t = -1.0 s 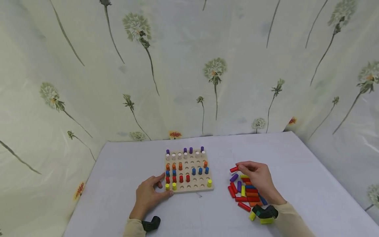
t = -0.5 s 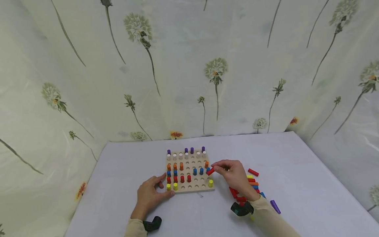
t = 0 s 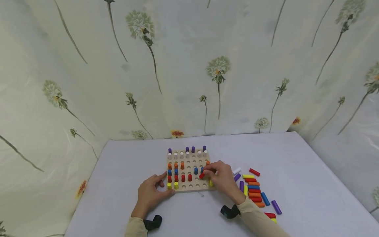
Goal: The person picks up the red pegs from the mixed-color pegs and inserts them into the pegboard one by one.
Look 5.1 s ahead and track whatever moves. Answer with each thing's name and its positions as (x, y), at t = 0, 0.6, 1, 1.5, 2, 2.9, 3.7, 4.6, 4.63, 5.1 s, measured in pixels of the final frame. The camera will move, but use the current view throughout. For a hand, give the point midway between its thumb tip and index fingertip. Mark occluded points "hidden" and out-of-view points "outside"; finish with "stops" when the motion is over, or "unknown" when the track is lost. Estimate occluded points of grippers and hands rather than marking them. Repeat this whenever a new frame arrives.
right hand: (210, 169) (204, 172) (202, 174) (201, 174) (201, 174) (200, 174) (215, 170) (261, 169) (261, 169) (258, 170)

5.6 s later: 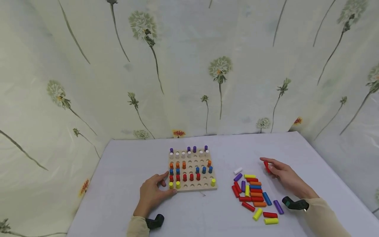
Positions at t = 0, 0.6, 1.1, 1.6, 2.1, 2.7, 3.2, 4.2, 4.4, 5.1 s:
red peg: (267, 167) (271, 168) (269, 165) (261, 167) (245, 168) (226, 166) (212, 170) (206, 175) stops
right hand: (268, 160) (278, 162) (275, 163) (272, 163) (255, 162) (235, 162) (222, 165) (215, 170) (214, 171) (209, 173)

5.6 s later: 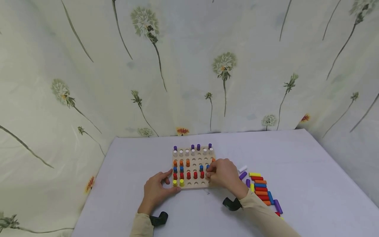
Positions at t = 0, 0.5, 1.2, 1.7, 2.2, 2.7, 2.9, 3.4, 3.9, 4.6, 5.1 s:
right hand: (214, 172) (214, 173) (221, 172) (258, 166) (265, 173) (266, 174) (266, 175) (267, 175) (267, 174) (272, 171) (273, 170)

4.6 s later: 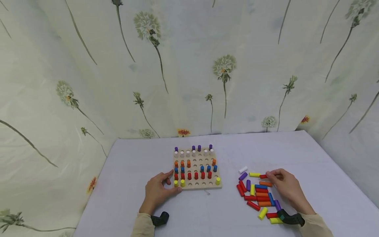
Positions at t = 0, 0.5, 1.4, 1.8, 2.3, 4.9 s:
red peg: (264, 176) (264, 178) (266, 172) (257, 162) (229, 151) hidden
right hand: (273, 172) (273, 171) (277, 167) (267, 157) (238, 148) unknown

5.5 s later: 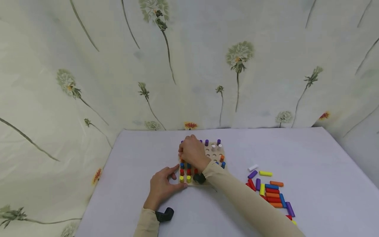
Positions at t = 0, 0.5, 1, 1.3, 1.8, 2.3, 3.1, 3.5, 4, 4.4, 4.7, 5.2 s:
red peg: (252, 184) (252, 184) (252, 184) (252, 184) (252, 184) (250, 183) (249, 189) (243, 176) (222, 151) (212, 146) (205, 147) (195, 153)
red peg: (248, 186) (248, 186) (248, 186) (248, 186) (248, 186) (248, 186) (240, 191) (233, 193) stops
right hand: (188, 152) (196, 146) (233, 149) (247, 162) (255, 181) (254, 184) (255, 182) (248, 170) (232, 149) (222, 143) (215, 143) (204, 149)

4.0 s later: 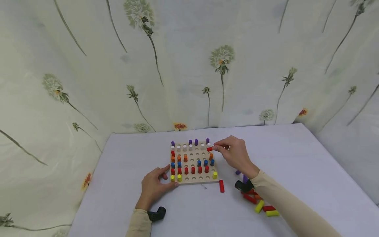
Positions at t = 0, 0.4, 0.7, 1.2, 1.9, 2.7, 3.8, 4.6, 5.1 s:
red peg: (210, 149) (201, 145) (194, 145) (184, 152) (180, 153) (179, 154) hidden (178, 153) (178, 153)
right hand: (219, 146) (210, 141) (203, 141) (193, 148) (189, 149) (184, 150) unknown

